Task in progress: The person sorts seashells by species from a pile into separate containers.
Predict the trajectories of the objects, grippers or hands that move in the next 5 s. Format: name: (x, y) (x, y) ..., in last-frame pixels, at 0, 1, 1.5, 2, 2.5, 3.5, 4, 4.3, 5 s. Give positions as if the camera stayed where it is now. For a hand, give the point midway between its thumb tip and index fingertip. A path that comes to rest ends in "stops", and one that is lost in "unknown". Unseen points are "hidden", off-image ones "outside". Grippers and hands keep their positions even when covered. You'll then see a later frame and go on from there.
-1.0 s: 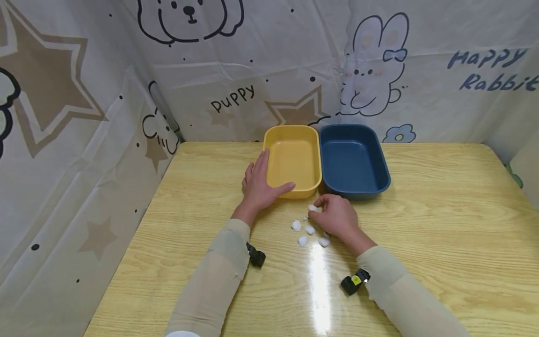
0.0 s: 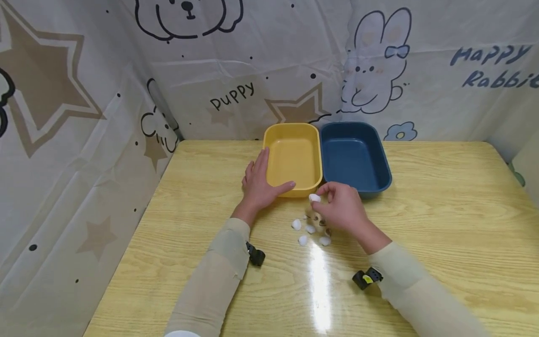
white clam shell: (314, 198) (306, 154) (306, 146) (305, 146) (305, 148) (305, 154) stops
right hand: (313, 199) (305, 157) (304, 148) (304, 148) (304, 150) (304, 154) (303, 165) (302, 175) (297, 207)

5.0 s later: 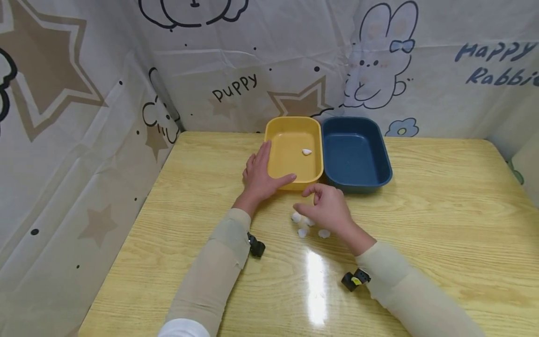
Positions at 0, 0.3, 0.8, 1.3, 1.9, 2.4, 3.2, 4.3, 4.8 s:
white clam shell: (296, 217) (296, 217) (296, 217) (295, 218) (292, 218) (292, 218) (297, 206) (298, 162) (299, 144)
right hand: (298, 201) (297, 213) (296, 217) (294, 217) (291, 218) (292, 220) (297, 206) (299, 165) (299, 148)

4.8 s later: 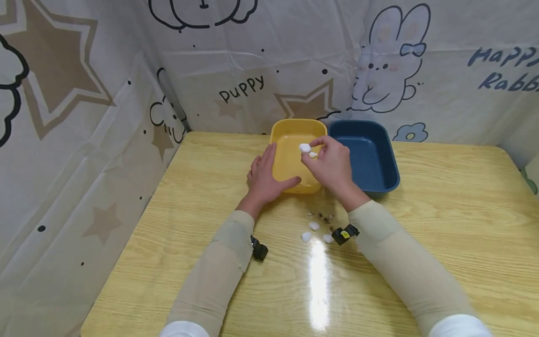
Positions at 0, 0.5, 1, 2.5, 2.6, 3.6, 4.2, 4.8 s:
white clam shell: (305, 147) (303, 144) (300, 145) (299, 171) stops
right hand: (305, 151) (303, 146) (300, 147) (303, 148) (303, 148) (318, 178) (316, 206) (315, 221)

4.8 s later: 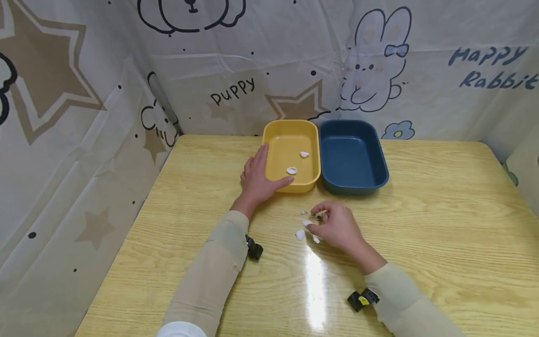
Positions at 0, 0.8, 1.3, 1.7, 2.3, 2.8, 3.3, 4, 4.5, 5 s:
white clam shell: (307, 223) (308, 223) (308, 220) (308, 210) (308, 187) (306, 168) (308, 155) (307, 149) (306, 152) (306, 171)
right hand: (308, 219) (307, 224) (307, 221) (308, 211) (308, 190) (306, 170) (307, 156) (305, 152) stops

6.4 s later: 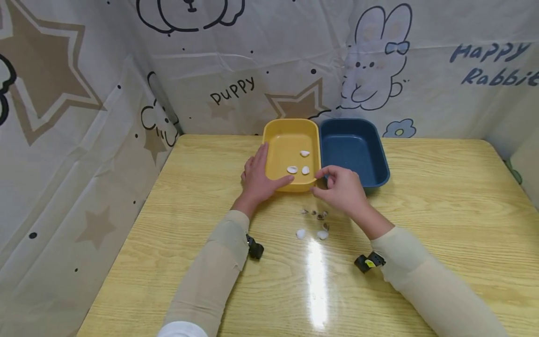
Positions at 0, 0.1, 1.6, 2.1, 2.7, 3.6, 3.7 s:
white clam shell: (323, 234) (323, 234) (323, 234) (323, 234) (322, 232) (319, 202) (319, 197)
right hand: (312, 183) (313, 187) (322, 234) (321, 235) (320, 233) (318, 203) (317, 199)

